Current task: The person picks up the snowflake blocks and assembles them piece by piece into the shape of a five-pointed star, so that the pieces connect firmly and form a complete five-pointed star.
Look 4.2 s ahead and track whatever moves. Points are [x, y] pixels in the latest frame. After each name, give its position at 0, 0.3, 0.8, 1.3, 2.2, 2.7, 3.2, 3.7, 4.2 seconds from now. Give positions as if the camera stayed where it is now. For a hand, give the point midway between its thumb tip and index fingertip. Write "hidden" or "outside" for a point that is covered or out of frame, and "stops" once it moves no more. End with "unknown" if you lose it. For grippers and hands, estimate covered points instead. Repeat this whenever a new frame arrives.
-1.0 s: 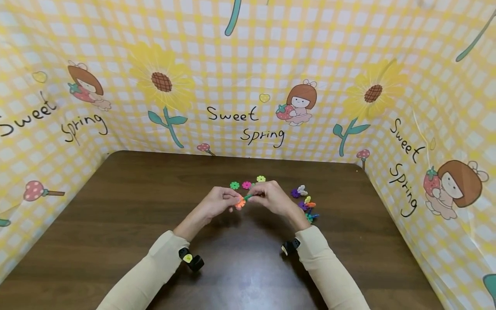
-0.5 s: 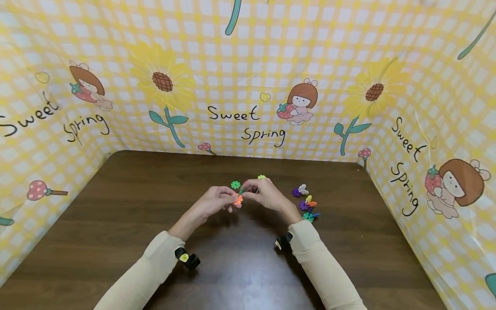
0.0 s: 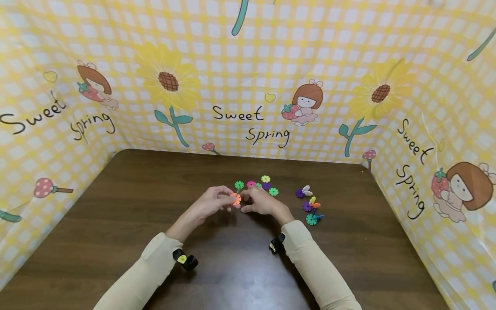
orange snowflake block: [236, 200] [237, 202] [242, 202] [244, 204] [249, 203] [254, 203] [281, 203] [294, 205] [295, 204]
dark green snowflake block: [239, 192] [239, 193] [244, 194] [247, 195] [252, 194] [258, 197] hidden hidden hidden
brown snowflake block: [244, 204] [246, 205] [254, 204] [253, 202] [255, 198] [260, 201] [286, 199] [298, 201] hidden
left hand: [228, 198] [228, 199] [233, 199] [236, 200] [241, 198] [241, 196] [234, 184] [234, 182] [230, 188]
right hand: [231, 203] [238, 206] [246, 202] [246, 199] [246, 198] [252, 200] [277, 198] [290, 199] [270, 191]

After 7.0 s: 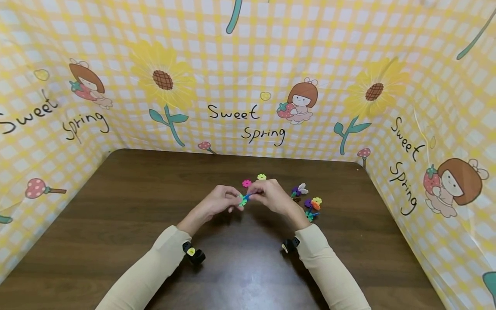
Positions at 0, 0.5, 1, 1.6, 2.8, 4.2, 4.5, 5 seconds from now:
light green snowflake block: [243, 201] [243, 200] [233, 198] [232, 198] [238, 200] stops
blue snowflake block: [247, 196] [246, 196] [234, 191] [233, 190] [240, 191] [237, 193] [238, 193] [240, 197]
left hand: [235, 198] [234, 198] [224, 197] [224, 198] [230, 198] [227, 199] stops
right hand: [240, 196] [239, 193] [233, 190] [235, 195] [236, 196] [254, 189] [253, 192] [252, 194]

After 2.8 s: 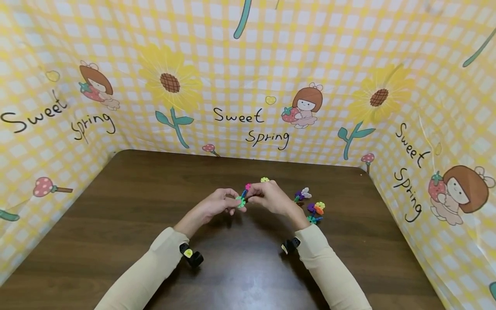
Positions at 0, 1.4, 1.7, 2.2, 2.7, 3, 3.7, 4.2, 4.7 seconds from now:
blue snowflake block: [244, 194] [241, 195] [241, 195] [244, 199] [246, 203] [247, 204] stops
purple snowflake block: hidden [265, 191] [265, 194] [262, 199] [256, 199] stops
right hand: [240, 199] [257, 192] [257, 194] [255, 197] [250, 197] stops

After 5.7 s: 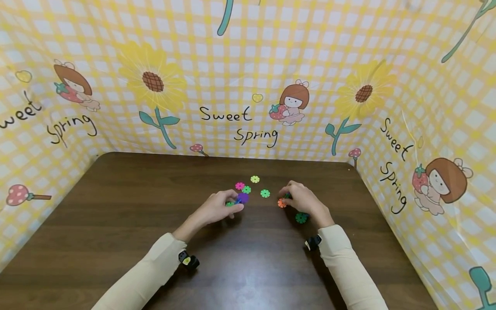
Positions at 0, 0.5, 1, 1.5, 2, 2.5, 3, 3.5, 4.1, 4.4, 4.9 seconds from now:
orange snowflake block: [281, 203] [276, 200] [260, 188] [253, 185] [253, 186] [252, 187] [253, 186] [243, 192] [238, 188] [235, 186] [232, 186]
light green snowflake block: [229, 204] [228, 203] [227, 205] [225, 204] [226, 204] [227, 203] [230, 201] [226, 209] [221, 219] [223, 217] [224, 214]
purple snowflake block: [243, 198] [240, 198] [239, 201] [239, 203] [239, 203] [239, 202] [241, 200] [238, 202] [236, 209] [235, 206] [236, 204]
right hand: [272, 198] [269, 200] [250, 193] [244, 191] [243, 192] [244, 192] [245, 192] [238, 190] [252, 187] [254, 192] [259, 198]

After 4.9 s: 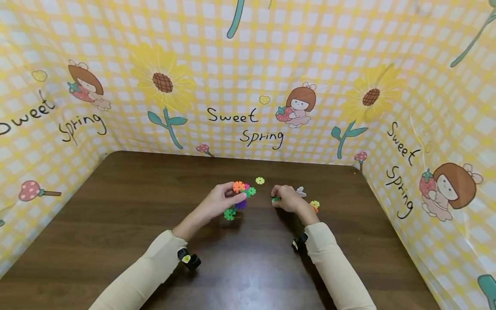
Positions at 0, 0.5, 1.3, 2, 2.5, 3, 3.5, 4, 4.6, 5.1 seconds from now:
orange snowflake block: [238, 187] [239, 187] [239, 190] [239, 188] [240, 189] [238, 188] [239, 189] [240, 195] [235, 198] [234, 202]
light green snowflake block: [229, 214] [230, 215] [234, 215] [240, 216] [246, 219] [247, 218] [248, 220] [255, 224] [250, 226] [248, 230]
blue snowflake block: hidden hidden [239, 210] [244, 210] [248, 211] [248, 210] [250, 212] [255, 215] [249, 218] [247, 221]
purple snowflake block: [241, 205] [242, 205] [244, 205] [247, 203] [250, 203] [249, 203] [251, 204] [254, 208] [249, 212] [248, 213]
light green snowflake block: [275, 200] [270, 208] [256, 198] [255, 194] [256, 194] [255, 192] [256, 193] [256, 195] [251, 198] [250, 202]
left hand: [238, 193] [239, 192] [240, 194] [240, 192] [242, 192] [240, 191] [242, 193] [248, 196] [242, 199] [242, 204]
right hand: [264, 200] [261, 206] [252, 197] [249, 193] [251, 191] [249, 190] [249, 190] [248, 191] [266, 184] [293, 205]

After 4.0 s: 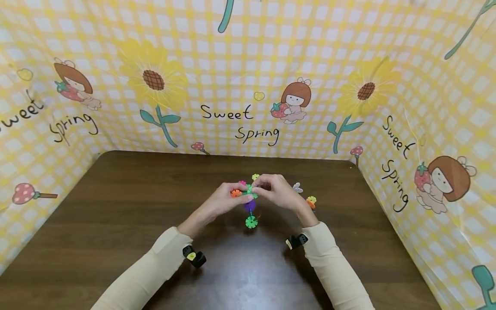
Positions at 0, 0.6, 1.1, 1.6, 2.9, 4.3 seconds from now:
orange snowflake block: [236, 193] [231, 197] [230, 200] [231, 201] [228, 201] hidden
dark green snowflake block: [243, 194] [239, 197] [238, 200] [239, 201] [235, 201] hidden
light green snowflake block: [251, 222] [247, 224] [245, 228] [246, 229] [237, 233] [237, 236]
blue snowflake block: [251, 213] [246, 216] [244, 219] [246, 220] [238, 223] [235, 226]
purple snowflake block: [250, 206] [245, 210] [244, 212] [246, 213] [239, 216] [233, 219]
light green snowflake block: [252, 193] [247, 196] [246, 200] [248, 202] [244, 201] [234, 202]
teal and blue snowflake block cluster: [308, 215] [308, 215] [308, 215] [306, 227] [255, 194] [239, 194]
left hand: [244, 194] [238, 197] [239, 202] [239, 203] [235, 205] [235, 199]
right hand: [244, 189] [262, 182] [289, 201] [292, 218] [250, 187] [235, 188]

